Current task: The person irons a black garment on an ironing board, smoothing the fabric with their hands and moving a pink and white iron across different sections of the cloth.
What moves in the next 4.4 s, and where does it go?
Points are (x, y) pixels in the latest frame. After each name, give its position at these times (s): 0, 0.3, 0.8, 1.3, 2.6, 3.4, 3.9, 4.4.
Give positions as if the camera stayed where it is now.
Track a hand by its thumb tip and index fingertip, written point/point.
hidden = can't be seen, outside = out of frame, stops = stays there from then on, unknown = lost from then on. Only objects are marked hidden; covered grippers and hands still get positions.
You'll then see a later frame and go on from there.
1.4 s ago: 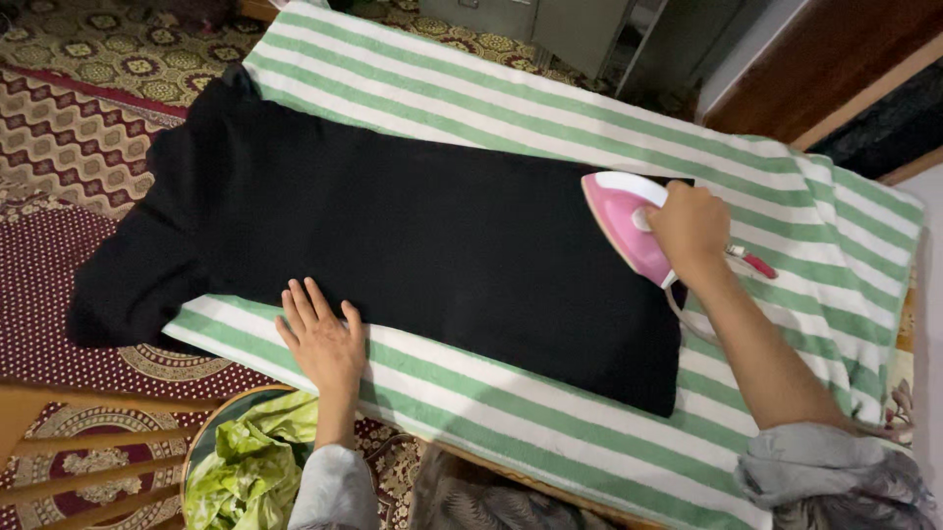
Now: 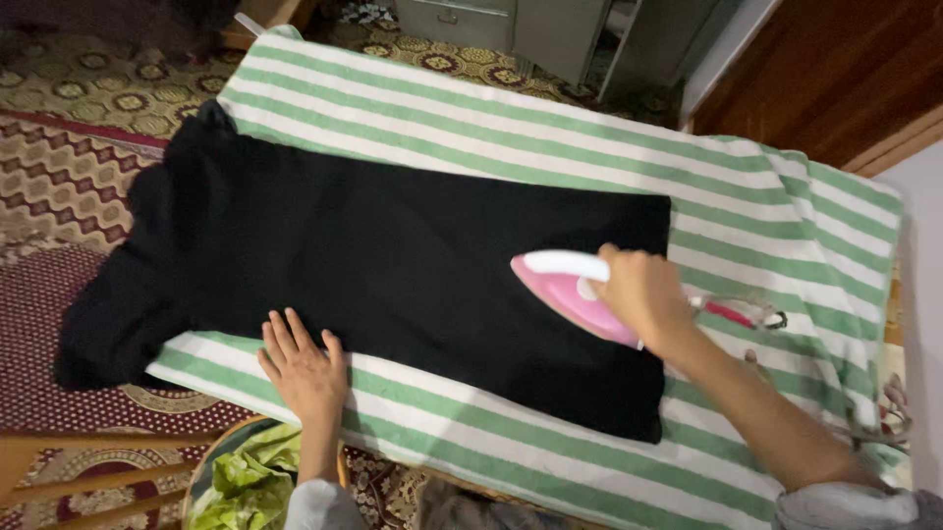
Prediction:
pink and white iron: (581, 293) (621, 233) (520, 279) (377, 312) (422, 315) (562, 220) (479, 333) (620, 296)
right hand: (596, 275)/(613, 262) (634, 221)/(652, 210) (538, 269)/(547, 258) (383, 296)/(390, 283) (442, 305)/(455, 282) (571, 206)/(592, 193) (500, 317)/(519, 301) (639, 281)/(663, 281)

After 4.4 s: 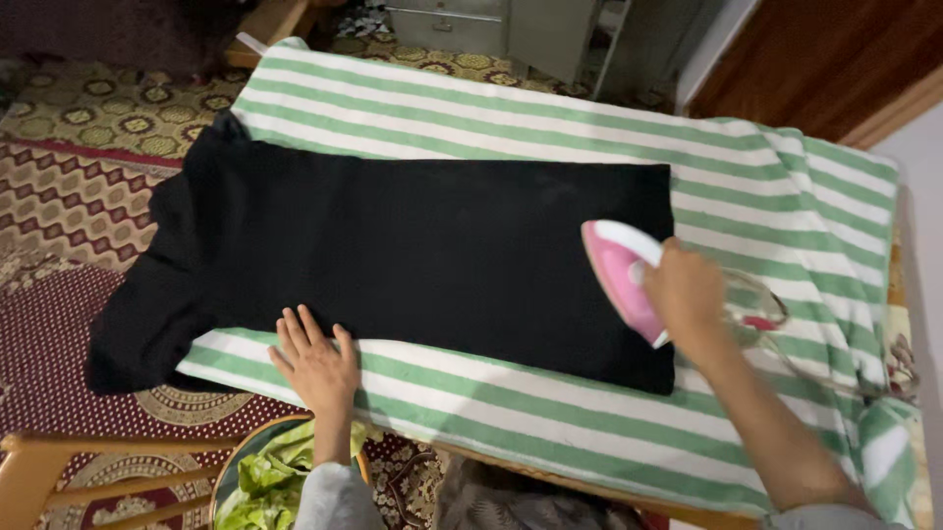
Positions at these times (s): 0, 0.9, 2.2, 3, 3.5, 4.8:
pink and white iron: (628, 277) (675, 255) (641, 210) (374, 272) (423, 196) (746, 209)
left hand: (339, 326)/(299, 305) (338, 325)/(298, 304) (339, 334)/(299, 314) (323, 340)/(284, 325) (329, 342)/(289, 329) (392, 336)/(399, 300)
right hand: (646, 261)/(669, 260) (659, 240)/(687, 239) (631, 181)/(666, 189) (373, 263)/(391, 243) (425, 180)/(439, 166) (731, 258)/(738, 242)

